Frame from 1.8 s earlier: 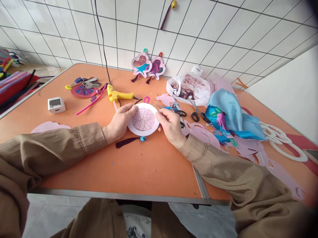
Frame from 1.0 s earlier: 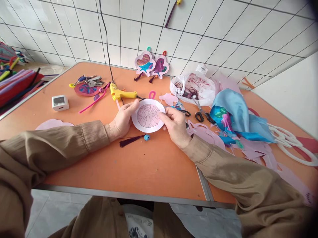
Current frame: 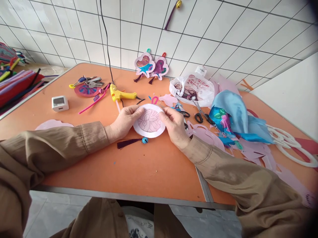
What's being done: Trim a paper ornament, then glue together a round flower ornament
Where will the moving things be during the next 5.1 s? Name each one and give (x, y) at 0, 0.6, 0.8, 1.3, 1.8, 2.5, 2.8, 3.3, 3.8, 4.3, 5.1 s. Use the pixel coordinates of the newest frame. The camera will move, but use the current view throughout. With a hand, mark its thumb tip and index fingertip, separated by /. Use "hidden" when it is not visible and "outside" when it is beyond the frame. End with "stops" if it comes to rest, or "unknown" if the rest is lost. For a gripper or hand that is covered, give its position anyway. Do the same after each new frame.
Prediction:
white paper ring: (150, 120) (151, 120) (151, 120) (150, 120) (150, 118) (149, 119) (150, 119) (148, 119) (148, 118) (151, 118) (158, 134)
round pink flower ornament with bell and tassel: (150, 120) (151, 120) (152, 120) (151, 120) (150, 118) (150, 119) (150, 119) (149, 118) (149, 116) (151, 114) (158, 128)
left hand: (149, 108)/(146, 115) (154, 120)/(152, 116) (153, 122)/(150, 116) (148, 106)/(148, 115) (147, 105)/(145, 114) (145, 105)/(144, 113) (146, 105)/(144, 115) (144, 105)/(145, 114) (145, 104)/(145, 115) (150, 109)/(149, 117) (156, 121)/(147, 133)
right hand: (158, 112)/(162, 120) (160, 109)/(167, 119) (160, 110)/(166, 120) (160, 109)/(167, 120) (161, 110)/(170, 120) (161, 110)/(169, 121) (161, 110)/(167, 121) (161, 111)/(165, 122) (159, 110)/(165, 122) (161, 108)/(167, 120) (141, 97)/(136, 92)

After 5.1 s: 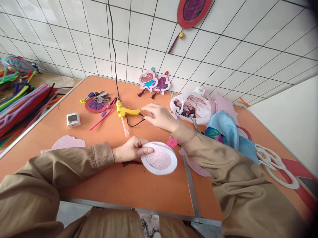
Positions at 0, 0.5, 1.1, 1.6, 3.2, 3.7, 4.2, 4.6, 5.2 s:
white paper ring: (159, 159) (150, 162) (150, 156) (144, 150) (144, 152) (121, 128) stops
round pink flower ornament with bell and tassel: (159, 158) (149, 160) (151, 155) (145, 147) (147, 150) stops
yellow hot glue gun: (123, 111) (123, 110) (198, 74) (189, 117) (179, 124) (180, 130) (169, 138) (165, 140) (160, 139)
left hand: (158, 149)/(149, 154) (147, 151)/(147, 151) (149, 156)/(146, 153) (152, 163)/(148, 160) (141, 138)/(141, 140) (120, 118)/(117, 118) (134, 161)/(138, 167) (140, 162)/(141, 164) (140, 163)/(141, 164)
right hand: (145, 116)/(140, 111) (135, 111)/(126, 108) (180, 89)/(183, 86) (178, 123)/(176, 122) (178, 136)/(172, 128) (182, 139)/(178, 137) (172, 146)/(177, 145) (168, 147)/(177, 147) (163, 146)/(172, 145)

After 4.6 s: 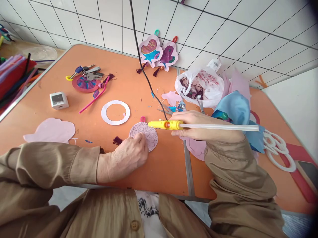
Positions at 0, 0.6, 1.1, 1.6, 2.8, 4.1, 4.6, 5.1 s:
yellow hot glue gun: (165, 124) (160, 123) (164, 123) (160, 123) stops
right hand: (167, 132)/(178, 132) (162, 131)/(173, 130) (165, 130)/(176, 128) (163, 130)/(174, 130) (164, 129)/(174, 131) (161, 128)/(168, 132) (159, 127)/(164, 130) (160, 127)/(168, 129)

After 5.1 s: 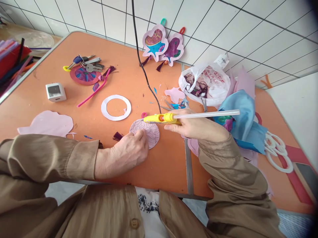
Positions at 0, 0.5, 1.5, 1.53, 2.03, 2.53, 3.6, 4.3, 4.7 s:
yellow hot glue gun: (160, 118) (165, 118) (167, 119) (167, 119) (167, 119) (169, 119) (171, 120) (171, 120) (161, 118)
left hand: (135, 144)/(137, 145) (137, 145)/(138, 144) (135, 144)/(137, 145) (135, 144)/(137, 145) (136, 144)/(136, 146) (135, 144)/(136, 146) (140, 146)/(138, 144) (142, 148)/(139, 142) (137, 145)/(139, 143)
right hand: (162, 124)/(171, 126) (167, 124)/(163, 124) (169, 125)/(167, 124) (169, 125)/(167, 124) (169, 125)/(167, 122) (172, 125)/(168, 122) (174, 126)/(170, 121) (174, 126)/(172, 123) (162, 125)/(169, 127)

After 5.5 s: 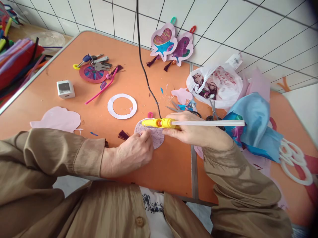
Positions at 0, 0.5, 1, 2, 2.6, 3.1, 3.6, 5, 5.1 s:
yellow hot glue gun: (158, 123) (159, 122) (159, 122) (160, 122) (160, 122) (164, 119) (157, 125) (155, 131) (155, 130)
left hand: (142, 145)/(145, 142) (142, 145)/(146, 142) (142, 146)/(144, 144) (143, 147)/(146, 142) (143, 146)/(146, 142) (143, 146)/(144, 144) (146, 149)/(151, 142) (145, 152)/(145, 147) (144, 152)/(145, 148)
right hand: (159, 130)/(162, 132) (159, 128)/(162, 131) (160, 127)/(167, 131) (160, 128)/(165, 130) (160, 129)/(167, 131) (164, 126)/(169, 129) (159, 131)/(154, 130) (156, 135)/(161, 138) (157, 135)/(163, 138)

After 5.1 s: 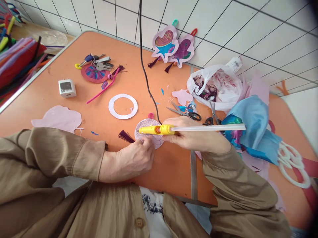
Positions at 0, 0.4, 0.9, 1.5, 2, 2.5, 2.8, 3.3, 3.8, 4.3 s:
white paper ring: (123, 106) (123, 106) (123, 106) (123, 106) (123, 106) (124, 111) (123, 113) (128, 114) (161, 128) (154, 139)
yellow hot glue gun: (157, 130) (156, 131) (191, 106) (180, 117) (190, 117) (192, 116) (197, 118) (205, 122) stops
left hand: (145, 152)/(145, 148) (145, 151)/(145, 147) (144, 151)/(143, 151) (140, 127)/(138, 132) (122, 98)/(120, 96) (126, 101)/(124, 99) (127, 105)/(124, 97) (122, 102)/(121, 102) (150, 107)/(143, 110) (145, 125)/(146, 123)
right hand: (157, 135)/(164, 138) (156, 136)/(163, 140) (189, 113)/(186, 96) (190, 121)/(180, 111) (194, 123)/(187, 114) (195, 126)/(192, 114) (207, 121)/(199, 116) (176, 135)/(168, 135) (177, 131)/(189, 96) (163, 125)/(159, 121)

